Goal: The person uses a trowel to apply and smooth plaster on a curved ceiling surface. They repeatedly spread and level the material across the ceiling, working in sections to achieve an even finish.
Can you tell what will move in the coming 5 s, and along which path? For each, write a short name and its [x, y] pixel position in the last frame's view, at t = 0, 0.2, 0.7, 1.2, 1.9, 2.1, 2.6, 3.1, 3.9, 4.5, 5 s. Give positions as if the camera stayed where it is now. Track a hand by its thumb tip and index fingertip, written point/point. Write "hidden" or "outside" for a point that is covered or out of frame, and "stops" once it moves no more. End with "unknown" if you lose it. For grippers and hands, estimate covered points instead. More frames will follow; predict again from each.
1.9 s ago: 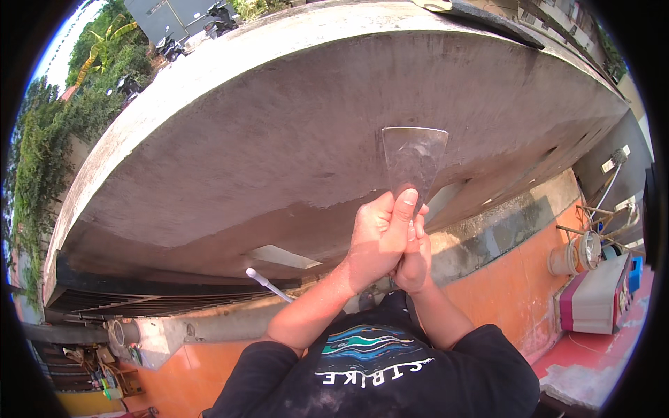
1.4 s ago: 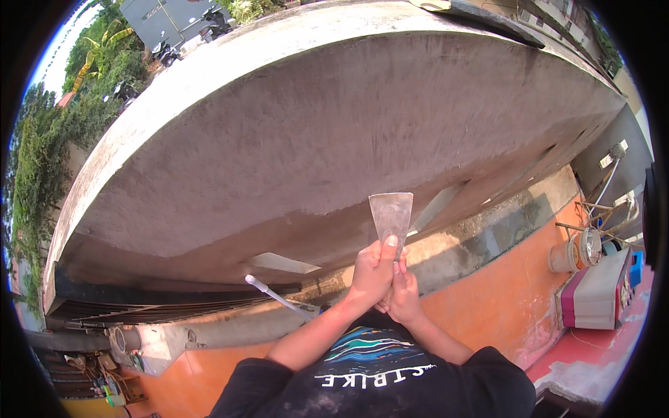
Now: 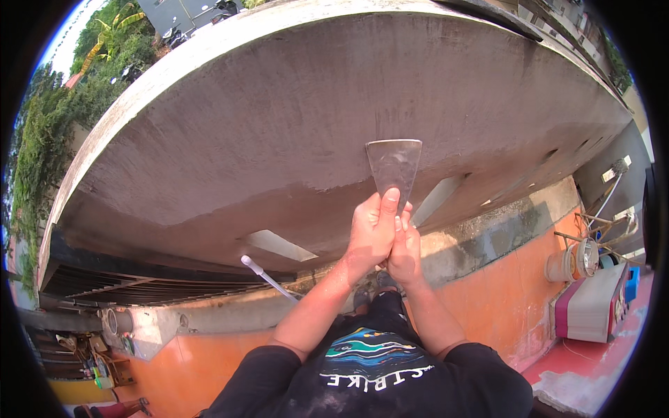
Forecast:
metal putty knife: [394, 175] [417, 157] [391, 206] [413, 182] [407, 174] [399, 204] [379, 147] [390, 204] [401, 205] [388, 142] [396, 201]
left hand: [395, 187]/[406, 207] [412, 181]/[420, 203] [391, 219]/[399, 237] [412, 198]/[421, 217] [404, 193]/[416, 213] [402, 217]/[412, 234] [383, 179]/[401, 197] [393, 218]/[403, 235] [400, 218]/[418, 229] [388, 188]/[410, 201] [394, 222]/[412, 233]
right hand: [403, 216]/[381, 227] [418, 212]/[393, 223] [396, 244]/[383, 259] [413, 229]/[397, 241] [412, 222]/[395, 235] [408, 243]/[396, 257] [397, 207]/[387, 223] [399, 244]/[391, 260] [409, 243]/[395, 256] [402, 212]/[396, 226] [405, 242]/[399, 256]

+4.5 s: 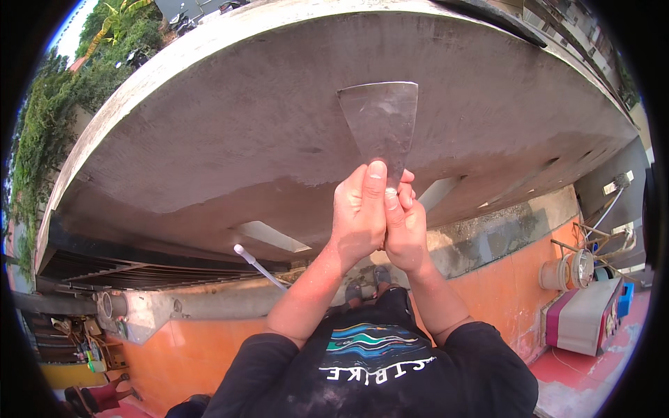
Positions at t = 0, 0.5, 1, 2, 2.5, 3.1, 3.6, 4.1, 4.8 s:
metal putty knife: [383, 134] [389, 194] [404, 162] [387, 192] [361, 161] [362, 197] [347, 191] [350, 188] [357, 193]
left hand: [378, 180]/[402, 194] [385, 214]/[403, 226] [395, 188]/[416, 204] [384, 206]/[404, 219] [356, 189]/[382, 202] [357, 212]/[374, 225] [341, 207]/[365, 225] [342, 197]/[363, 219] [349, 211]/[368, 230]
right hand: [392, 205]/[386, 219] [396, 235]/[388, 249] [407, 211]/[399, 230] [394, 228]/[389, 249] [374, 212]/[370, 235] [361, 233]/[361, 255] [356, 239]/[348, 260] [352, 227]/[345, 245] [360, 238]/[350, 252]

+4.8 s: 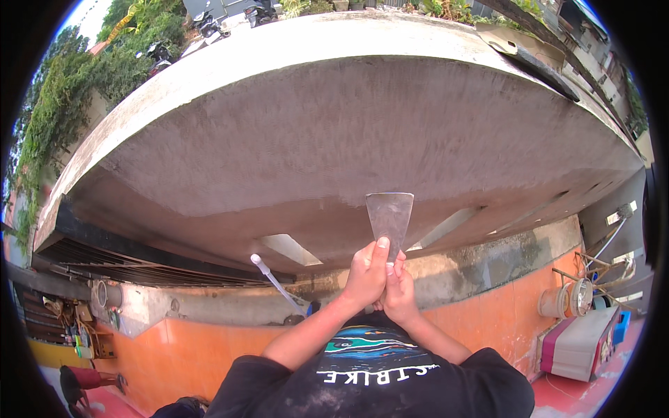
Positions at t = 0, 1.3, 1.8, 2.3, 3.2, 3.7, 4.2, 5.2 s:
metal putty knife: [390, 223] [391, 287] [379, 254] [387, 274] [368, 220] [371, 225] [358, 190] [375, 226]
left hand: [383, 239]/[396, 258] [334, 292]/[347, 291] [352, 288]/[349, 270] [321, 253]/[332, 270] [360, 229]/[383, 246] [364, 240]/[384, 252] [344, 217]/[374, 235] [367, 237]/[384, 252]
right hand: [390, 266]/[377, 278] [405, 315]/[406, 310] [398, 296]/[383, 295] [407, 307]/[395, 307] [373, 260]/[365, 256] [377, 271]/[371, 274] [367, 257]/[364, 260] [377, 275]/[364, 276]

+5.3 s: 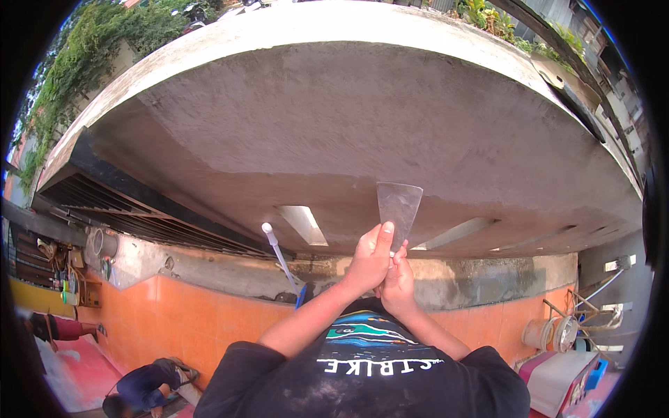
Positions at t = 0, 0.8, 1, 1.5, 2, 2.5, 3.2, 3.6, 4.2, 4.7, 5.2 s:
metal putty knife: [397, 212] [397, 210] [396, 208] [399, 210] [380, 181] [402, 205] [398, 208] [358, 172] [362, 173] [395, 209] [394, 209]
left hand: [390, 224]/[400, 241] [391, 221]/[403, 239] [390, 218]/[399, 240] [392, 215]/[405, 238] [373, 193]/[395, 215] [396, 216]/[410, 238] [392, 219]/[406, 241] [353, 191]/[381, 214] [357, 192]/[381, 216] [385, 212]/[397, 234] [387, 220]/[398, 243]
right hand: [391, 261]/[381, 263] [388, 258]/[385, 263] [387, 257]/[387, 261] [395, 256]/[386, 262] [386, 236]/[383, 240] [398, 258]/[394, 260] [393, 261]/[389, 266] [369, 242]/[370, 247] [369, 240]/[370, 247] [383, 253]/[379, 259] [386, 259]/[376, 264]

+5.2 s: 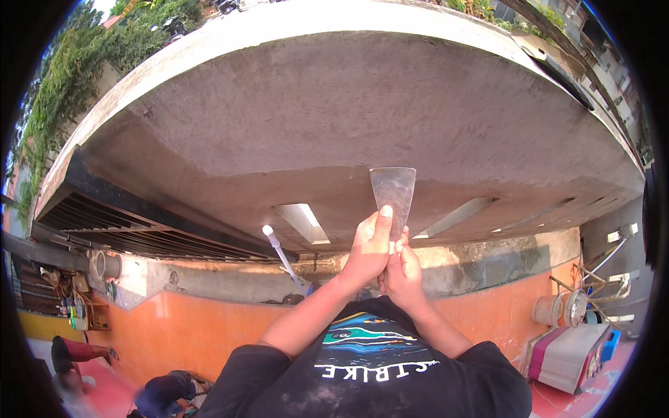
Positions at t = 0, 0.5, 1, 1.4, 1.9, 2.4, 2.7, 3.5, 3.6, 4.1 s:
metal putty knife: [393, 196] [358, 158] [390, 188] [392, 200] [371, 156] [392, 191] [366, 139] [389, 197] [397, 197] [389, 193]
left hand: [388, 208]/[401, 230] [359, 178]/[384, 200] [383, 196]/[397, 215] [386, 211]/[402, 225] [370, 179]/[387, 196] [383, 199]/[399, 218] [351, 171]/[382, 189] [376, 204]/[396, 223] [386, 205]/[401, 223] [374, 200]/[394, 222]
right hand: [391, 247]/[381, 253] [376, 218]/[372, 227] [389, 231]/[382, 240] [392, 242]/[388, 251] [384, 214]/[377, 222] [389, 233]/[382, 242] [378, 216]/[375, 223] [382, 245]/[377, 246] [389, 248]/[383, 248] [382, 243]/[375, 249]

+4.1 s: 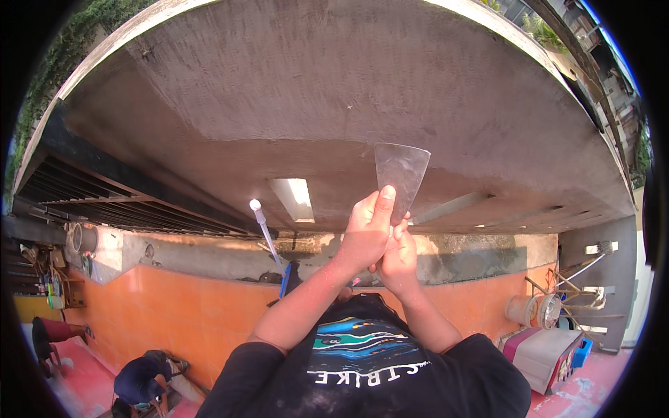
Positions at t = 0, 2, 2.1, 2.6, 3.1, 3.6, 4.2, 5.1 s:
metal putty knife: [399, 177] [417, 275] [420, 279] [414, 271] [409, 229] [399, 230] [414, 220] [412, 216]
left hand: [386, 182]/[402, 207] [418, 283]/[421, 289] [424, 286]/[427, 292] [417, 281]/[420, 284] [393, 232]/[392, 227] [379, 219]/[378, 219] [408, 220]/[414, 218] [408, 216]/[412, 219]
right hand: [386, 228]/[377, 233] [404, 304]/[400, 304] [408, 309]/[402, 305] [402, 300]/[399, 300] [395, 246]/[389, 243] [389, 248]/[389, 243] [404, 240]/[398, 234] [404, 233]/[399, 228]

